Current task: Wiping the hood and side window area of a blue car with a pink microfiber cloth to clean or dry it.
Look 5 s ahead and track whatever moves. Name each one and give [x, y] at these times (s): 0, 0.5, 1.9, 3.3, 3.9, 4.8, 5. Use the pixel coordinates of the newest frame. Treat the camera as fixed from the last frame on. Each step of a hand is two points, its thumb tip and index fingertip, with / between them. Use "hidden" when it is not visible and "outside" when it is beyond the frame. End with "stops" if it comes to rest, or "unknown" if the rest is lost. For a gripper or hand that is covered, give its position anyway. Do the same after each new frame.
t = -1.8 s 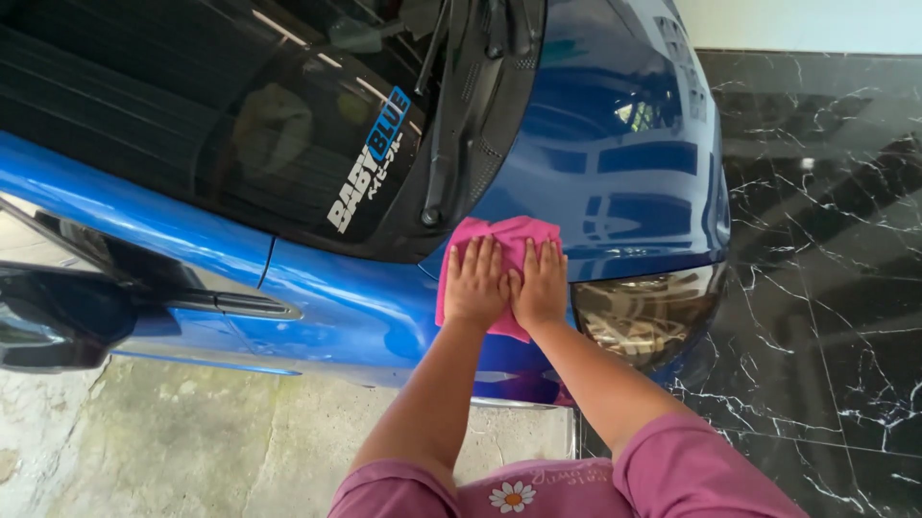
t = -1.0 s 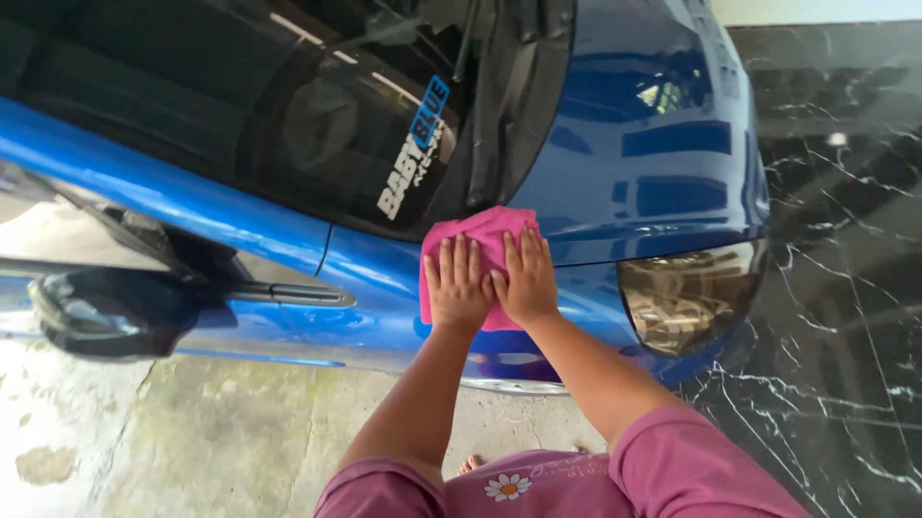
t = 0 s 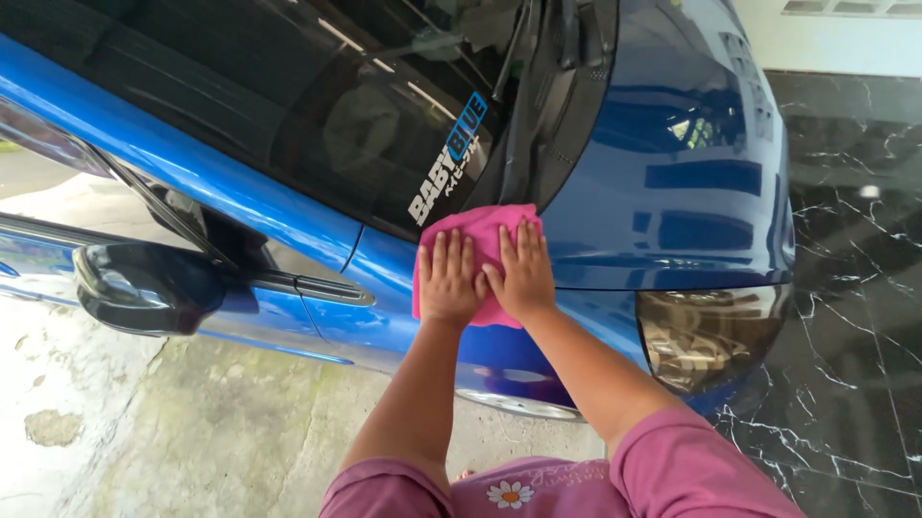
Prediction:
pink microfiber cloth: [480, 265] [522, 282] [285, 192] [523, 276] [550, 250] [565, 274] [569, 249]
left hand: [483, 271]/[470, 236] [529, 292]/[520, 256] [279, 201]/[261, 157] [529, 284]/[528, 249] [555, 254]/[545, 217] [569, 280]/[560, 243] [573, 254]/[570, 219]
right hand: [481, 264]/[499, 222] [530, 291]/[549, 251] [297, 194]/[311, 158] [533, 277]/[552, 247] [559, 245]/[579, 217] [573, 271]/[594, 240] [576, 246]/[599, 216]

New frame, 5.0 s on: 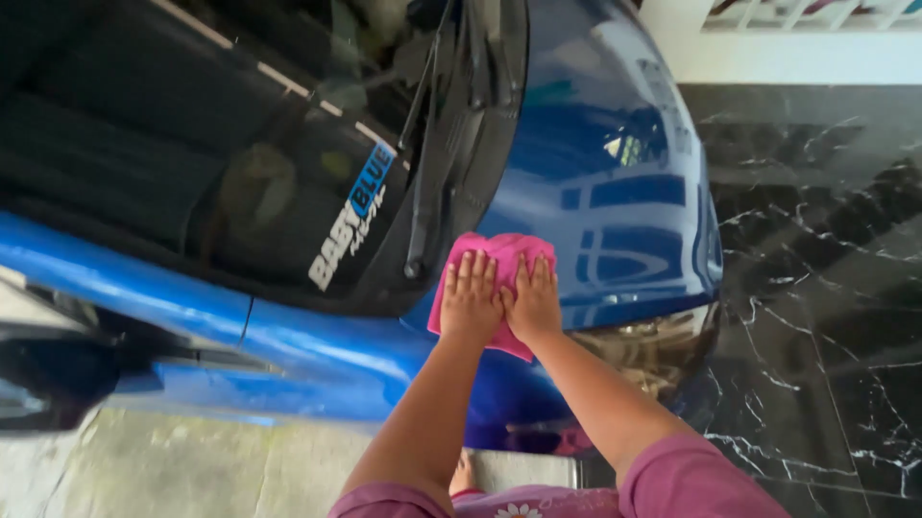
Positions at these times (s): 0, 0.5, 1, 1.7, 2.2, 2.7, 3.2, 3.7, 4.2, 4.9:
pink microfiber cloth: [494, 291] [505, 224] [496, 254] [488, 241] [496, 217] [496, 250] [495, 264] [497, 257] [500, 235] [500, 240]
left hand: [499, 296]/[493, 259] [510, 225]/[507, 192] [501, 257]/[495, 220] [496, 243]/[484, 207] [503, 217]/[490, 184] [505, 250]/[496, 218] [503, 267]/[495, 231] [501, 258]/[495, 223] [507, 235]/[498, 202] [505, 242]/[496, 209]
right hand: [501, 287]/[521, 254] [512, 218]/[533, 195] [504, 253]/[526, 225] [497, 237]/[513, 204] [504, 214]/[518, 184] [505, 250]/[522, 217] [506, 267]/[524, 233] [504, 257]/[520, 224] [508, 234]/[523, 202] [508, 241]/[524, 208]

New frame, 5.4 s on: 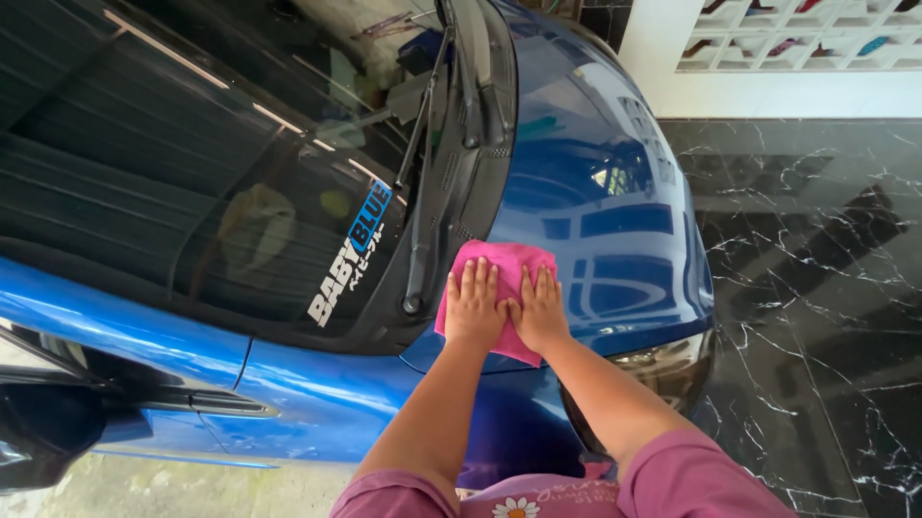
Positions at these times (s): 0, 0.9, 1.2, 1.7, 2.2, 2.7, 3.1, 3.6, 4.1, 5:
pink microfiber cloth: [497, 298] [494, 313] [492, 309] [481, 308] [499, 373] [458, 352] [418, 340] [466, 372] [468, 321] [452, 380]
left hand: [505, 302]/[494, 268] [499, 321]/[491, 285] [497, 319]/[492, 282] [484, 315]/[480, 278] [507, 386]/[497, 345] [459, 357]/[448, 321] [416, 350]/[403, 311] [466, 381]/[457, 342] [464, 331]/[452, 291] [451, 395]/[441, 357]
right hand: [507, 301]/[522, 266] [503, 314]/[522, 280] [502, 309]/[523, 278] [491, 310]/[513, 280] [512, 380]/[528, 342] [461, 344]/[480, 323] [418, 335]/[433, 305] [469, 368]/[485, 338] [468, 315]/[486, 283] [457, 378]/[473, 345]

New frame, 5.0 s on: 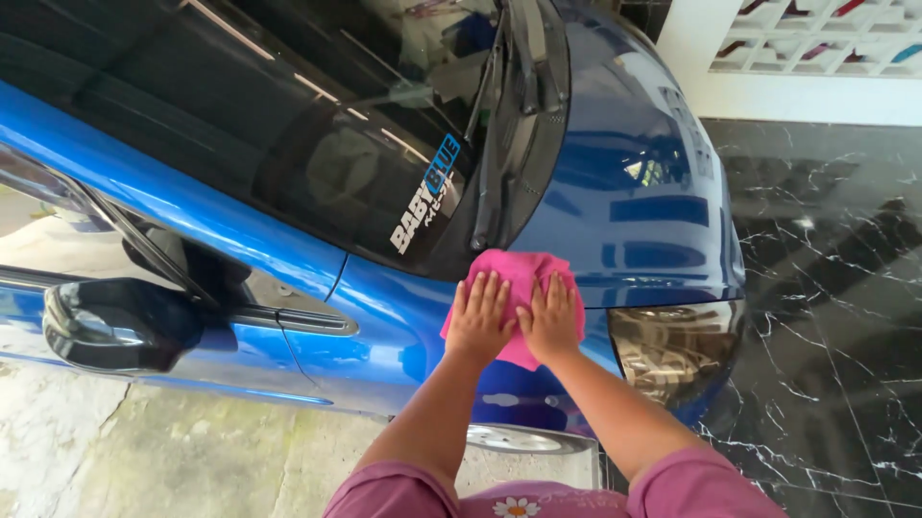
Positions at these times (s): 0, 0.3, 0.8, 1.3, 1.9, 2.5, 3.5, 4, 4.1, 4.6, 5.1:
pink microfiber cloth: [514, 305] [508, 300] [507, 268] [507, 264] [518, 298] [475, 280] [474, 310] [447, 269] [448, 266] [483, 295] [500, 274]
left hand: [514, 316]/[509, 280] [503, 302]/[497, 269] [503, 271]/[493, 238] [503, 267]/[492, 234] [518, 307]/[508, 271] [471, 285]/[458, 253] [469, 323]/[465, 288] [443, 265]/[427, 235] [443, 263]/[428, 235] [477, 310]/[471, 277] [496, 281]/[482, 249]
right hand: [517, 307]/[533, 277] [509, 300]/[528, 270] [506, 266]/[526, 234] [508, 263]/[527, 233] [523, 302]/[539, 269] [476, 282]/[492, 249] [473, 318]/[492, 289] [445, 264]/[456, 239] [447, 260]/[457, 236] [481, 304]/[494, 275] [498, 276]/[513, 242]

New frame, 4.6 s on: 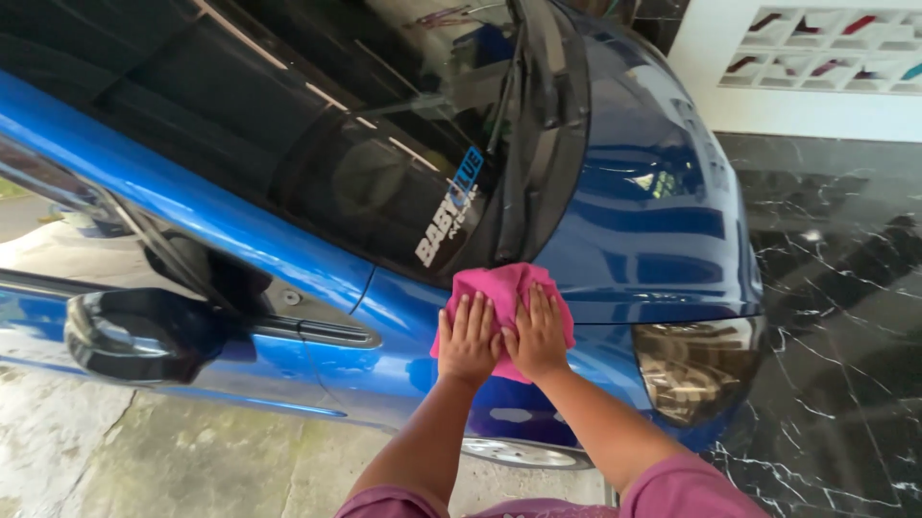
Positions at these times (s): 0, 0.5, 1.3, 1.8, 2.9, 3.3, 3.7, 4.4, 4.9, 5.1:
pink microfiber cloth: [504, 317] [519, 294] [530, 299] [534, 316] [486, 323] [474, 323] [438, 284] [402, 294] [395, 282] [340, 265]
left hand: [498, 332]/[493, 299] [517, 301]/[501, 269] [528, 308]/[516, 274] [530, 327]/[526, 291] [479, 339]/[479, 303] [462, 323]/[453, 287] [424, 285]/[411, 250] [385, 310]/[378, 275] [379, 283]/[372, 245] [323, 268]/[313, 227]
right hand: [501, 326]/[514, 295] [518, 296]/[533, 261] [530, 303]/[542, 271] [530, 323]/[548, 292] [497, 336]/[511, 304] [477, 319]/[498, 296] [435, 278]/[453, 248] [393, 302]/[419, 264] [399, 277]/[422, 249] [339, 261]/[365, 228]

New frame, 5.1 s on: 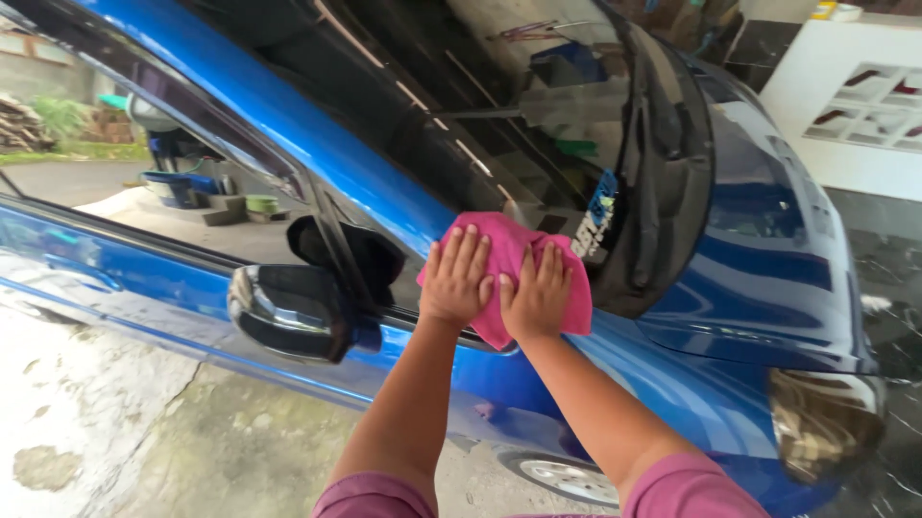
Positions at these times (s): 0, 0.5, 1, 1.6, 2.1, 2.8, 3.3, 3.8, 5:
pink microfiber cloth: [506, 278] [497, 293] [530, 293] [479, 264] [444, 281] [349, 279] [288, 293] [282, 308] [279, 301]
left hand: [493, 279]/[489, 236] [477, 307]/[467, 271] [529, 300]/[521, 257] [465, 272]/[452, 233] [430, 286]/[430, 260] [343, 284]/[337, 255] [278, 303]/[263, 271] [264, 311]/[245, 282] [267, 301]/[249, 267]
right hand: [501, 273]/[529, 244] [479, 305]/[502, 273] [530, 292]/[558, 268] [467, 268]/[491, 238] [431, 285]/[438, 269] [334, 282]/[343, 260] [285, 298]/[290, 274] [251, 311]/[264, 278] [260, 293]/[278, 264]

